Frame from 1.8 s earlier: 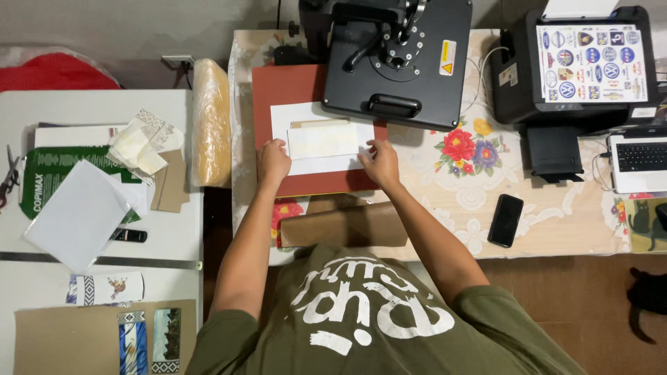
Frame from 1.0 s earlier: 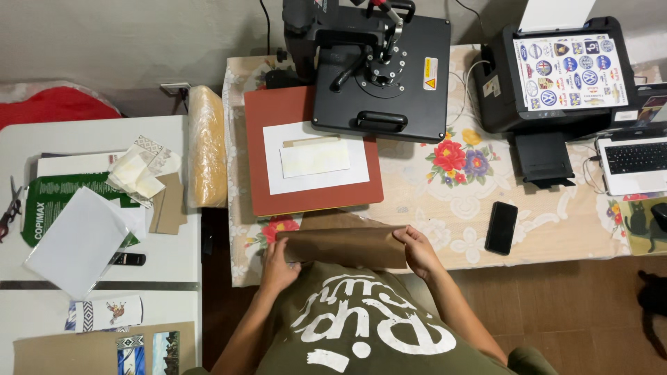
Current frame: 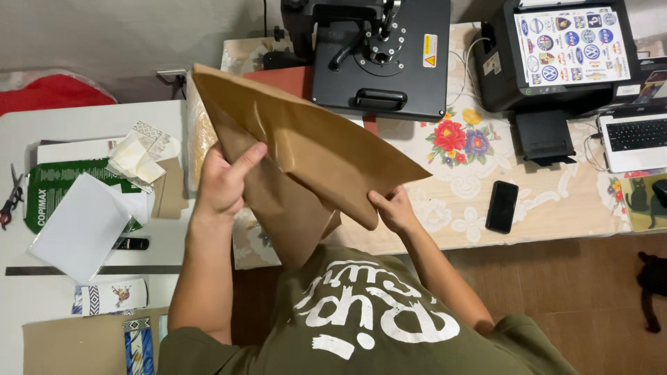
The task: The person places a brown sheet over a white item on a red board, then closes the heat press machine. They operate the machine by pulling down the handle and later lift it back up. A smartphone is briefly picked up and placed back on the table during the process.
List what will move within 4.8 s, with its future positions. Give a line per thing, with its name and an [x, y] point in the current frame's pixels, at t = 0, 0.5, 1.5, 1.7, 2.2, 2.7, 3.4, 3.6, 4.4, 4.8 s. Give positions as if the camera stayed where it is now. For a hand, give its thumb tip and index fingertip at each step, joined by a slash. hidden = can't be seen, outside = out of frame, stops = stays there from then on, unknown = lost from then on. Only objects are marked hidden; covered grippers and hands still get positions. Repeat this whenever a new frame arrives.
brown teflon sheet: [302, 161] [331, 189] [271, 211] [254, 238] [249, 265] [251, 254] [255, 248] [254, 247] [275, 200] [316, 182]
small white rectangular item: [308, 128] [308, 128] [308, 128] [289, 130] [284, 133] [292, 136] [297, 136] [298, 136] [318, 129] hidden
left hand: [266, 141]/[261, 131] [270, 173]/[266, 169] [213, 224]/[220, 214] [197, 249]/[206, 232] [205, 288]/[206, 270] [207, 277]/[214, 257] [214, 271]/[216, 250] [214, 271]/[218, 249] [174, 179]/[177, 161] [251, 163]/[253, 159]
right hand: [366, 191]/[367, 181] [381, 157]/[374, 162] [357, 170]/[363, 156] [315, 152]/[304, 130] [303, 155]/[281, 125] [299, 158]/[287, 128] [298, 159]/[288, 130] [298, 159]/[286, 128] [358, 198]/[347, 184] [382, 197]/[384, 182]

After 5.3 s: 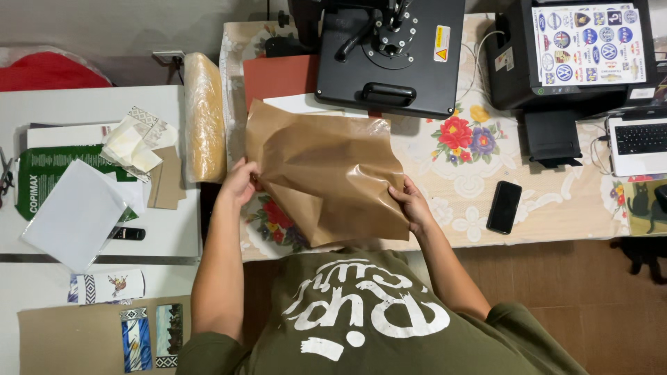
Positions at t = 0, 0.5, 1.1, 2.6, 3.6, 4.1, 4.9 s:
brown teflon sheet: [327, 175] [325, 160] [317, 128] [310, 124] hidden hidden hidden
black heat press swing head: [392, 45] [392, 45] [392, 45] [391, 46] [313, 111] stops
left hand: [262, 169]/[260, 157] [256, 166]/[248, 154] [253, 138]/[245, 120] [336, 146]/[328, 138] [253, 126]/[238, 115] [255, 126]/[239, 114] [254, 136]/[235, 122]
right hand: [389, 187]/[391, 173] [389, 164]/[392, 155] [382, 136]/[390, 128] [390, 113]/[398, 90] [373, 102]/[385, 83] [371, 97]/[386, 65] [361, 60]/[357, 17]

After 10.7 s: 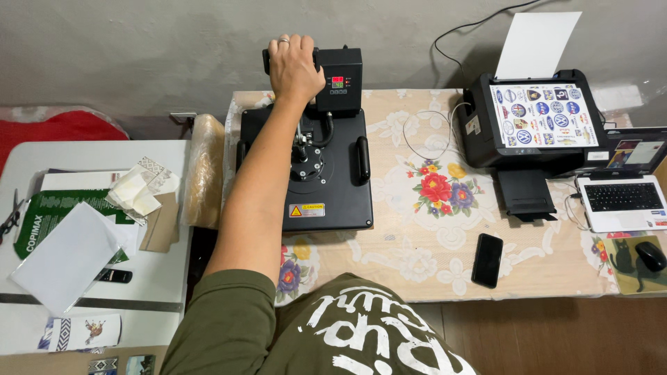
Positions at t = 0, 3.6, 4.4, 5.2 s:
black smartphone: [487, 260] [487, 260] [487, 250] [450, 143]

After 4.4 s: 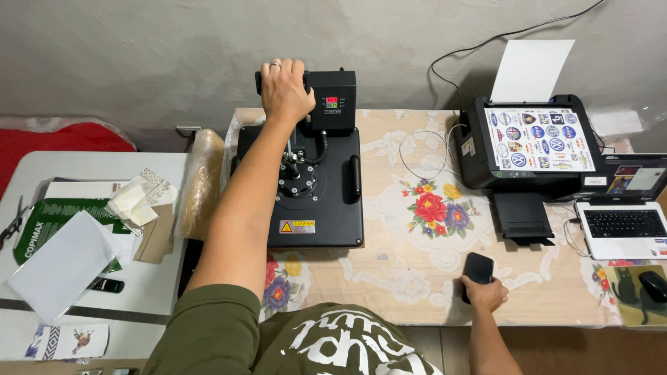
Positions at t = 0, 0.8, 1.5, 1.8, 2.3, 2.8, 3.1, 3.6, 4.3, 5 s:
black smartphone: [477, 275] [414, 171] [406, 175] [405, 176] [423, 188] [469, 268] stops
right hand: [463, 275]/[490, 279] [399, 188]/[449, 163] [394, 192]/[440, 167] [393, 191]/[438, 168] [413, 204]/[448, 186] [457, 270]/[482, 267] [453, 272]/[477, 269] [453, 241]/[469, 240] [352, 167]/[362, 158] [349, 165]/[360, 149]

